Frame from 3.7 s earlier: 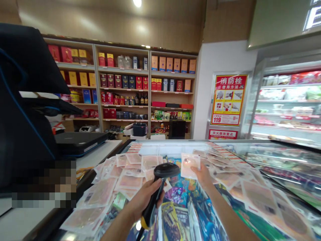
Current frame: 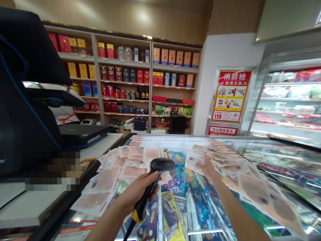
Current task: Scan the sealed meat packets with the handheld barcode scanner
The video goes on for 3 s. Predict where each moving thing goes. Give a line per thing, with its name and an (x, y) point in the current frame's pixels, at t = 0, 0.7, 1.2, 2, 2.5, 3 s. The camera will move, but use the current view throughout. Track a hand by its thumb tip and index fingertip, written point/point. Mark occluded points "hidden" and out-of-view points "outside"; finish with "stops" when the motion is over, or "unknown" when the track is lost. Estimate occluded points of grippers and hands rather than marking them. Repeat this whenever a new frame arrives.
black and yellow barcode scanner: (151, 183) (150, 185) (139, 183) (94, 192) (127, 189) (153, 177)
sealed clear meat packet: (196, 161) (197, 162) (181, 165) (150, 172) (154, 181) (154, 181)
left hand: (157, 172)/(159, 181) (157, 174)/(157, 184) (147, 171)/(148, 180) (106, 179)/(106, 189) (135, 176)/(136, 187) (159, 165)/(160, 175)

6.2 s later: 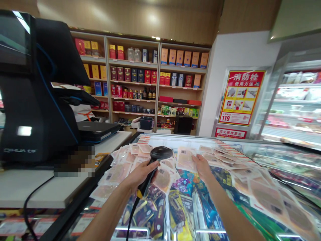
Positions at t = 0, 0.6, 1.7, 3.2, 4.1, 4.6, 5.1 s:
black and yellow barcode scanner: (151, 169) (144, 172) (113, 172) (158, 163) (146, 167) (149, 168) (148, 171)
sealed clear meat packet: (187, 159) (186, 157) hidden (168, 147) hidden hidden hidden
sealed clear meat packet: hidden hidden hidden (206, 158) (162, 158) hidden hidden
left hand: (159, 161)/(159, 167) (150, 161)/(152, 170) (123, 161)/(122, 170) (161, 158)/(160, 167) (154, 156)/(154, 165) (157, 157)/(156, 166) (155, 161)/(155, 170)

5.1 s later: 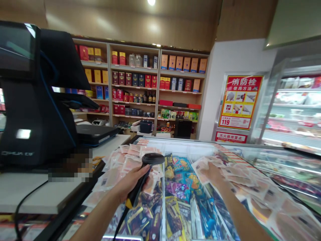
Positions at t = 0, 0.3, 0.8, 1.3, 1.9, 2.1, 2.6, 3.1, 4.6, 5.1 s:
black and yellow barcode scanner: (142, 175) (149, 181) (160, 179) (139, 174) (116, 176) (122, 177) (143, 175) (155, 178) stops
sealed clear meat packet: (203, 169) (195, 165) (197, 163) (190, 164) (164, 163) (165, 165) (168, 167) (168, 167) hidden hidden
sealed clear meat packet: hidden hidden hidden hidden hidden hidden (209, 171) (195, 171) (198, 164) (198, 164)
left hand: (150, 165)/(150, 174) (156, 168)/(157, 177) (166, 170)/(168, 179) (147, 163)/(147, 171) (126, 164)/(126, 172) (132, 165)/(132, 173) (150, 165)/(150, 174) (162, 168)/(163, 175) stops
right hand: (202, 170)/(203, 165) (197, 162)/(198, 160) (198, 163)/(199, 161) (195, 164)/(194, 162) (170, 162)/(173, 156) (167, 162)/(173, 158) (202, 171)/(205, 170) (193, 179)/(187, 175) (201, 165)/(202, 164) (202, 165)/(202, 164)

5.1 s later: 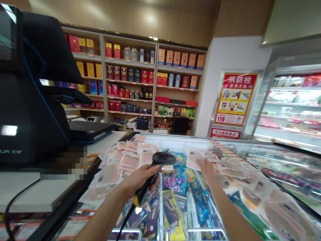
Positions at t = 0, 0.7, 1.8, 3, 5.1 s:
black and yellow barcode scanner: (152, 175) (112, 178) (157, 177) (153, 174) (136, 168)
sealed clear meat packet: (195, 159) (167, 162) (169, 166) (169, 166) hidden
sealed clear meat packet: hidden hidden (214, 178) (196, 170) (164, 160)
left hand: (159, 165)/(161, 173) (121, 166)/(121, 175) (164, 168)/(164, 177) (159, 165)/(160, 174) (143, 156)/(144, 164)
right hand: (198, 160)/(198, 159) (171, 160)/(174, 158) (206, 179)/(206, 175) (193, 172)/(195, 166) (165, 154)/(167, 151)

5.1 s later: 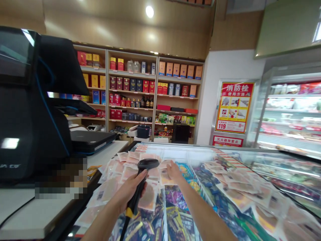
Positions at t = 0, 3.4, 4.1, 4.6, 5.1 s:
black and yellow barcode scanner: (140, 183) (150, 191) (120, 194) (136, 192) (149, 190)
sealed clear meat packet: hidden (194, 165) (169, 184) stops
left hand: (147, 170)/(148, 178) (158, 180)/(157, 190) (128, 181)/(131, 190) (144, 180)/(144, 190) (156, 178)/(155, 188)
right hand: (168, 165)/(170, 161) (200, 165)/(198, 167) (176, 177)/(177, 180) (202, 173)/(202, 171) unknown

